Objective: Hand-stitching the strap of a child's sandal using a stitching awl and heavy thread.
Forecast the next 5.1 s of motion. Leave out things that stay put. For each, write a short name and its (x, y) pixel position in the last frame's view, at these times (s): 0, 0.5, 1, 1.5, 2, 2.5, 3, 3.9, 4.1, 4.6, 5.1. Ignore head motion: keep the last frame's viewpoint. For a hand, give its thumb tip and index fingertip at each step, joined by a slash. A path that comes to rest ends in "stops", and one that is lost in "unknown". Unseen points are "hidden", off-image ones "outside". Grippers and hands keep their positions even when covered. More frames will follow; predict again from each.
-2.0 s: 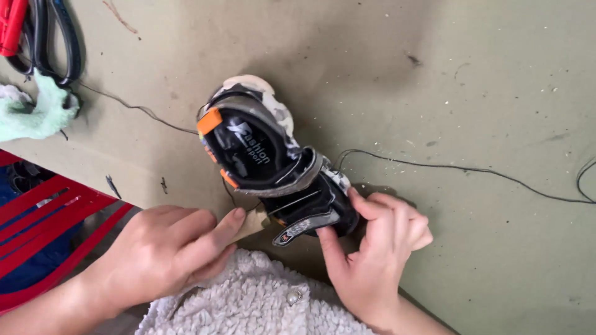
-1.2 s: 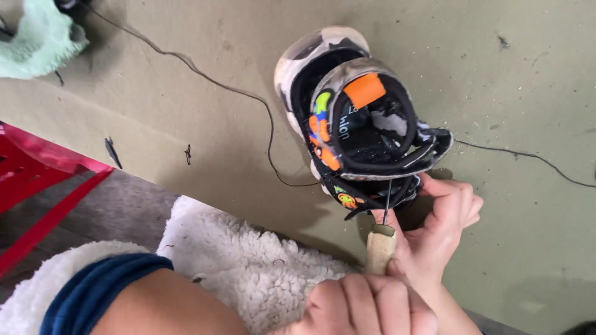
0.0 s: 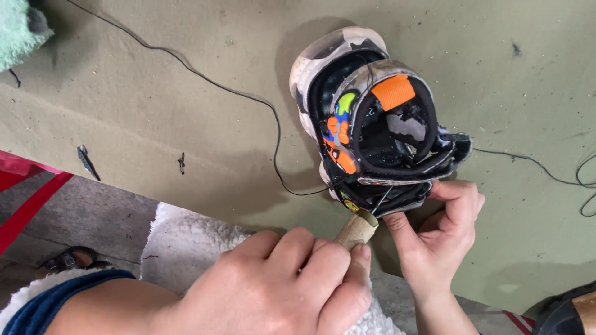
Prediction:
child's black sandal with camouflage sole: (374, 126) (371, 126) (370, 124) (372, 125) (371, 123) (371, 123) (370, 124) (368, 122) (368, 121) (367, 127) (358, 139)
wooden-handled stitching awl: (358, 229) (358, 229) (358, 232) (357, 228) (356, 225) (355, 226) (355, 225) (353, 224) (356, 224) (355, 218) (336, 213)
left hand: (347, 251)/(352, 258) (341, 255)/(354, 256) (343, 255)/(350, 262) (354, 246)/(334, 269) (345, 249)/(342, 258) (339, 251)/(349, 252) (342, 248)/(349, 250) (341, 246)/(346, 251) (343, 248)/(345, 245) (352, 246)/(330, 196) (326, 232)/(319, 200)
right hand: (385, 201)/(424, 197) (386, 200)/(422, 195) (385, 200)/(421, 193) (385, 201)/(422, 195) (384, 201)/(421, 197) (385, 200)/(422, 196) (385, 199)/(422, 198) (384, 199)/(420, 196) (384, 201)/(420, 191) (388, 206)/(425, 189) (417, 200)/(429, 187)

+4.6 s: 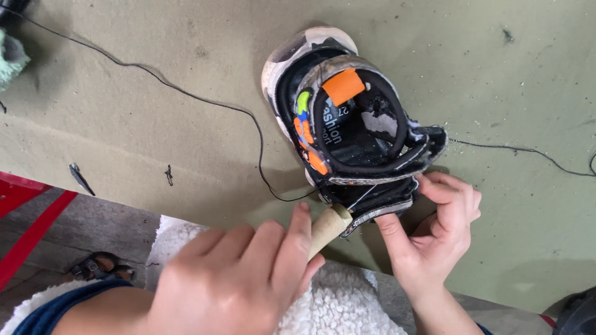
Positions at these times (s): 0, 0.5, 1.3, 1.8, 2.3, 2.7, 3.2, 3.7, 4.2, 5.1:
child's black sandal with camouflage sole: (352, 128) (339, 141) (342, 135) (345, 135) (352, 132) (352, 131) (354, 128) (359, 128) (359, 123) (365, 117)
wooden-handled stitching awl: (331, 225) (319, 219) (306, 215) (306, 216) (301, 218) (300, 219) (299, 219) (299, 218) (304, 210) (315, 196)
left hand: (328, 255)/(305, 203) (310, 239)/(300, 207) (304, 231)/(293, 198) (304, 230)/(295, 193) (297, 233)/(293, 191) (297, 232)/(294, 192) (296, 232)/(292, 192) (297, 231)/(294, 188) (315, 222)/(312, 200) (309, 215)/(311, 174)
right hand: (377, 209)/(417, 189) (407, 202)/(419, 187) (422, 184)/(420, 183) (424, 183)/(421, 183) (430, 179)/(424, 184) (430, 178)/(423, 182) (433, 178)/(426, 181) (436, 176)/(427, 181) (438, 176)/(429, 182) (440, 179)/(434, 177)

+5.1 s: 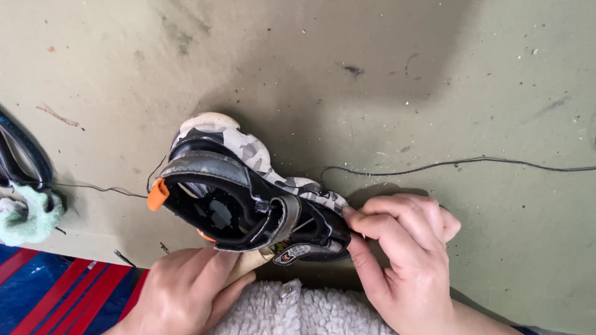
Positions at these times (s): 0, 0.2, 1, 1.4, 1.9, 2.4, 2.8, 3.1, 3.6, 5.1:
child's black sandal with camouflage sole: (250, 194) (243, 208) (255, 237) (259, 226) (265, 204) (296, 193) (288, 192) (283, 191) (276, 191) (278, 213)
wooden-handled stitching awl: (251, 261) (249, 259) (259, 279) (236, 276) (234, 286) (235, 292) (231, 296) (234, 297) (236, 297) (270, 264)
left hand: (250, 279)/(241, 242) (245, 282)/(237, 241) (258, 298)/(244, 273) (234, 304)/(244, 277) (228, 312)/(220, 284) (222, 299)/(217, 289) (216, 308)/(216, 286) (217, 310)/(219, 289) (216, 307)/(220, 293) (270, 285)/(251, 254)
right hand: (351, 231)/(348, 229) (347, 240)/(341, 225) (335, 267)/(337, 249) (338, 267)/(342, 234) (328, 247)/(336, 234) (336, 236)/(350, 247) (330, 241)/(350, 247) (330, 240)/(346, 247) (327, 247)/(344, 245) (370, 238)/(368, 208)

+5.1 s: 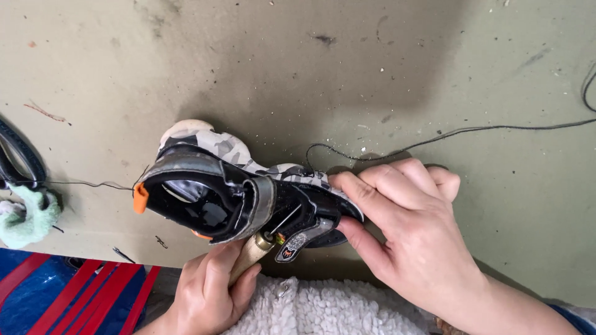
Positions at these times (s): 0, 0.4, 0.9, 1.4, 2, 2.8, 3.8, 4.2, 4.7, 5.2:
child's black sandal with camouflage sole: (244, 194) (244, 196) (242, 195) (243, 188) (247, 187) (253, 213) (254, 212) (254, 213) (258, 210) (258, 204)
wooden-handled stitching awl: (253, 251) (256, 254) (253, 254) (254, 248) (257, 249) (257, 248) (257, 250) (260, 252) (266, 250) (265, 248)
heavy black thread: (442, 136) (442, 136) (442, 136) (442, 136) (442, 136) (470, 151) (460, 154) (465, 158) (474, 157) (480, 159)
left hand: (254, 273)/(233, 243) (256, 277)/(247, 240) (253, 276)/(247, 243) (254, 268)/(241, 244) (259, 270)/(242, 235) (255, 267)/(240, 238) (257, 263)/(240, 241) (259, 263)/(242, 244) (263, 269)/(248, 249) (265, 265)/(253, 251)
right hand: (338, 214)/(335, 184) (340, 210)/(336, 183) (344, 207)/(336, 182) (346, 207)/(339, 182) (350, 209)/(340, 183) (351, 242)/(338, 241) (337, 238)/(347, 257) (338, 238)/(347, 260) (343, 231)/(352, 255) (350, 224)/(362, 254)

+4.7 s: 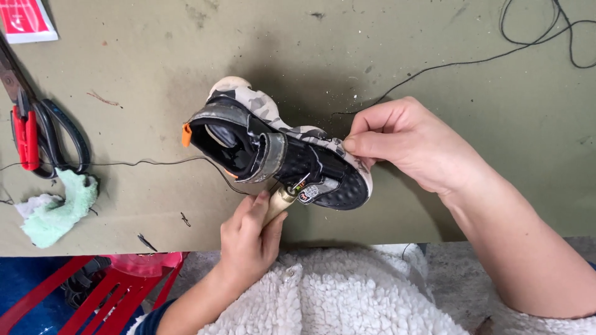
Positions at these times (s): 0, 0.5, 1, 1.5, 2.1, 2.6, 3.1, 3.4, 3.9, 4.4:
child's black sandal with camouflage sole: (275, 149) (275, 141) (281, 137) (287, 125) (289, 149) (293, 138) (319, 84) (278, 152) (234, 160) (222, 149)
wooden-handled stitching awl: (281, 200) (280, 196) (282, 189) (281, 180) (289, 200) (290, 193) (252, 236) (144, 199) (141, 163) (110, 170)
heavy black thread: (424, 70) (428, 69) (457, 61) (439, 58) (433, 58) (388, 79) stops
left hand: (280, 219)/(266, 199) (281, 211)/(271, 199) (279, 206)/(267, 189) (276, 195)/(266, 179) (286, 214)/(272, 193) (290, 213)/(280, 194) (242, 258)/(247, 243) (169, 218)/(179, 205) (163, 177)/(173, 156) (154, 183)/(152, 180)
right hand: (343, 144)/(351, 161) (347, 138)/(359, 157) (351, 137)/(360, 153) (356, 138)/(363, 153) (359, 145)/(350, 142) (364, 165)/(365, 127) (389, 114)/(406, 85) (371, 141)/(383, 118) (314, 174)/(312, 165) (315, 175)/(294, 107)

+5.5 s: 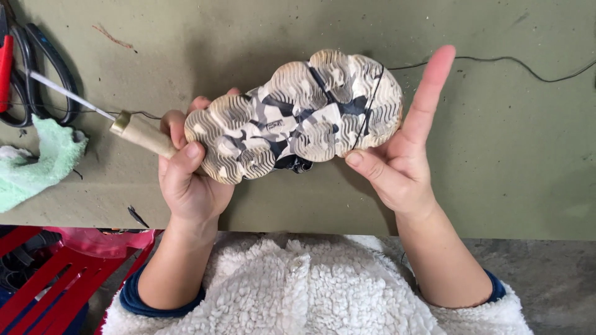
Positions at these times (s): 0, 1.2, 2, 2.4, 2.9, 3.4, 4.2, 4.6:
child's black sandal with camouflage sole: (293, 116) (298, 136) (257, 111) (249, 101) (268, 114) (278, 109) (256, 115) (258, 126)
wooden-handled stitching awl: (138, 132) (150, 150) (104, 69) (99, 64) (145, 76) (150, 78) (144, 74) (125, 86)
heavy black thread: (484, 60) (484, 60) (484, 60) (484, 60) (484, 60) (484, 60) (417, 72) (430, 79)
left hand: (197, 146)/(183, 143) (204, 141)/(203, 117) (136, 39)/(139, 91) (128, 39)/(147, 70) (174, 47)/(166, 89) (177, 58)/(175, 58) (183, 67)/(170, 44) (176, 84)/(179, 47)
right hand: (347, 149)/(443, 57) (373, 151)/(401, 65) (338, 160)/(342, 163) (327, 153)/(330, 102) (325, 138)/(328, 90) (338, 122)/(340, 95) (404, 114)/(407, 89) (416, 113)/(424, 96)

